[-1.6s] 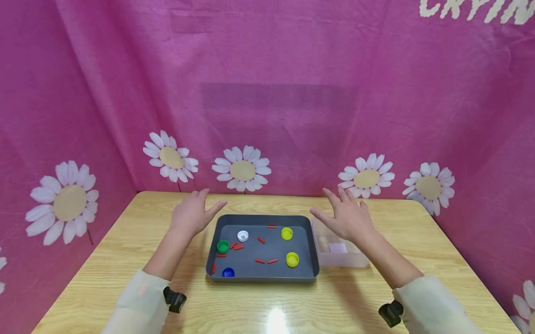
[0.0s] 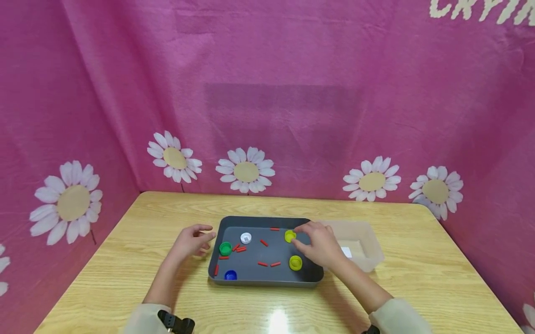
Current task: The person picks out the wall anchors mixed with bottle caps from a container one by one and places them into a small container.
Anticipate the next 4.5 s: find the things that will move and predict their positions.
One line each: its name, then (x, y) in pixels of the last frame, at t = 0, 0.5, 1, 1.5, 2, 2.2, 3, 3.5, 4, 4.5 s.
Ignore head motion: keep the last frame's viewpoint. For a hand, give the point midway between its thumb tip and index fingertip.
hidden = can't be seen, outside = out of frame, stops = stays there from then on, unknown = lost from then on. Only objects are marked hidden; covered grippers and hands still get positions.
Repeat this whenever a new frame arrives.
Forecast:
red wall anchor: (275, 264) (275, 264) (275, 261) (275, 258) (276, 255) (278, 250) (306, 236) (328, 234) stops
right hand: (295, 235) (281, 246) (275, 258) (275, 263) (277, 252) (278, 248) (305, 234) (327, 232) stops

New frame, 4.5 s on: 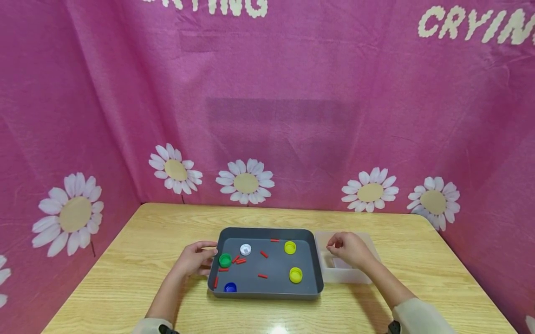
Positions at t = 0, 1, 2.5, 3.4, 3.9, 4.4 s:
right hand: (329, 244) (330, 244) (311, 234) (292, 234) (279, 237) (272, 239)

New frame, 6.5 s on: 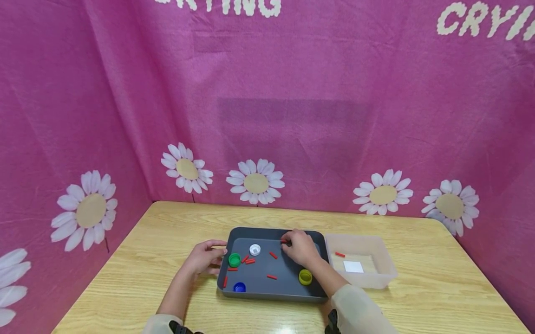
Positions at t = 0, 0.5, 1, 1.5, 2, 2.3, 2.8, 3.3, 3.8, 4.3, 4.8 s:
red wall anchor: (283, 242) (285, 243) (285, 242) (286, 242) (285, 241) (285, 238) (285, 232) (298, 226) (317, 229) (334, 232) (346, 240)
right hand: (284, 240) (286, 241) (289, 241) (290, 242) (289, 240) (289, 238) (290, 232) (303, 227) (322, 228) (338, 232) (350, 240)

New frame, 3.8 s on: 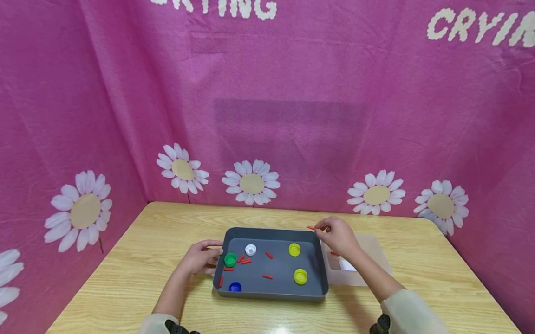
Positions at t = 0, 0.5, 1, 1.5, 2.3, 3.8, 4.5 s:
red wall anchor: (312, 228) (329, 232) (341, 240) (342, 243) (343, 244) hidden (362, 264)
right hand: (317, 228) (333, 232) (344, 239) (345, 243) (347, 243) (325, 233) (301, 237)

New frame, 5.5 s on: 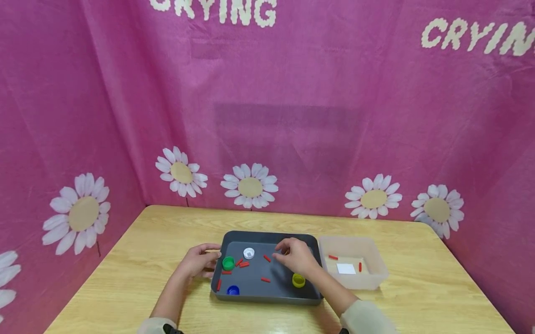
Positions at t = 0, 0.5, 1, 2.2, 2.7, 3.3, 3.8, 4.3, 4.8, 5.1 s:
red wall anchor: (267, 259) (267, 259) (267, 258) (271, 258) (275, 253) (286, 253) (294, 250) (305, 249) (320, 245) (328, 246)
right hand: (277, 250) (274, 254) (272, 256) (277, 255) (282, 252) (293, 252) (299, 250) (310, 247) (325, 245) (332, 246)

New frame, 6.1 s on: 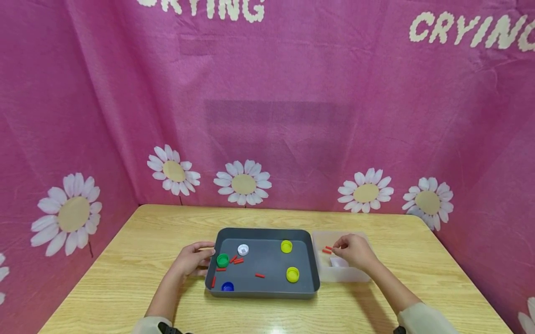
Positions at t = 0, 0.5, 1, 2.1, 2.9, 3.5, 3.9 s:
right hand: (334, 247) (334, 247) (337, 245) (313, 240) (286, 247) (267, 262) (264, 268)

